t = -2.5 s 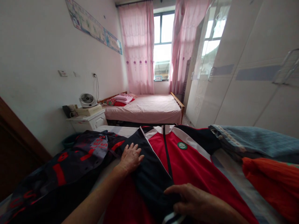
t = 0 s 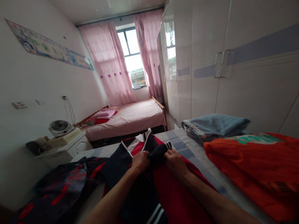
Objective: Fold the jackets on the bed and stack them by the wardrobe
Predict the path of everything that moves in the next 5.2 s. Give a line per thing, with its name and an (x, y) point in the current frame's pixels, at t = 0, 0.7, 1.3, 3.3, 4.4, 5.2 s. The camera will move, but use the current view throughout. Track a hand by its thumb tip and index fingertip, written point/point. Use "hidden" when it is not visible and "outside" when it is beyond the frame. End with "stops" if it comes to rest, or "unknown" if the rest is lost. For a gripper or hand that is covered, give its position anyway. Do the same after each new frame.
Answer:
red and navy track jacket: (156, 180) (156, 180) (152, 183) (157, 179) (147, 180) (150, 170)
left hand: (149, 157)/(151, 152) (145, 164)/(141, 150) (156, 214)/(161, 195) (158, 136)/(157, 135) (148, 197)/(151, 180) (148, 198)/(151, 180)
right hand: (169, 157)/(165, 157) (172, 153)/(170, 151) (171, 157)/(170, 159) (177, 148)/(174, 145) unknown

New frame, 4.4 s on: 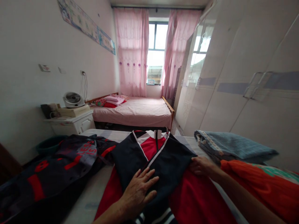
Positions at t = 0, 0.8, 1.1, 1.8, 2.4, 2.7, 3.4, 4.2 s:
red and navy track jacket: (156, 177) (156, 168) (155, 169) (156, 169) (155, 171) (155, 179) (156, 170) outside
left hand: (156, 194)/(160, 178) (152, 194)/(159, 179) (152, 194)/(159, 179) (152, 194)/(159, 178) (152, 193)/(158, 180) (137, 146)/(139, 141) unknown

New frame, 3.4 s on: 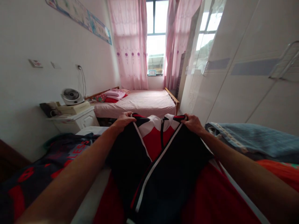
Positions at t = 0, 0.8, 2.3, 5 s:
red and navy track jacket: (161, 171) outside outside hidden
right hand: (182, 122)/(182, 120) outside (165, 195)/(166, 170) outside

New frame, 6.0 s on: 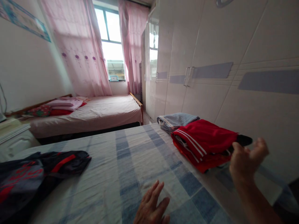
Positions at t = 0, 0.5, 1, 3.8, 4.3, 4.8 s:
dark hooded jacket with red print: (35, 179) (35, 179) (35, 179) hidden outside outside
left hand: (167, 211)/(167, 200) (169, 209)/(166, 204) (162, 201)/(160, 195) outside (101, 220)/(102, 191) (105, 203)/(102, 180)
right hand: (231, 139)/(246, 133) (148, 159)/(146, 155) (147, 162)/(146, 159) unknown

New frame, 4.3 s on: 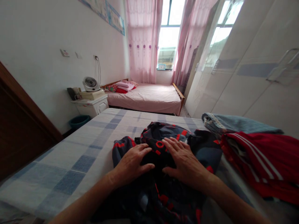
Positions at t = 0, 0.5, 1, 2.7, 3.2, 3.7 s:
dark hooded jacket with red print: (164, 171) (171, 172) (180, 173) (153, 158) (148, 149) (159, 153)
left hand: (151, 164)/(152, 148) (154, 156)/(151, 142) (163, 149)/(163, 138) (134, 128)/(128, 117) (125, 119)/(128, 118) (125, 152)/(126, 148)

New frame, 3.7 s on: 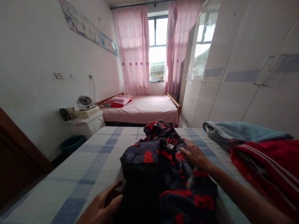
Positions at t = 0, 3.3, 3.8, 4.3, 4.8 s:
dark hooded jacket with red print: (164, 177) (165, 183) (160, 178) (154, 172) (163, 178)
left hand: (122, 189)/(123, 180) (98, 201)/(97, 191) (146, 200)/(147, 179) (143, 172)/(144, 165) (144, 172)/(146, 169)

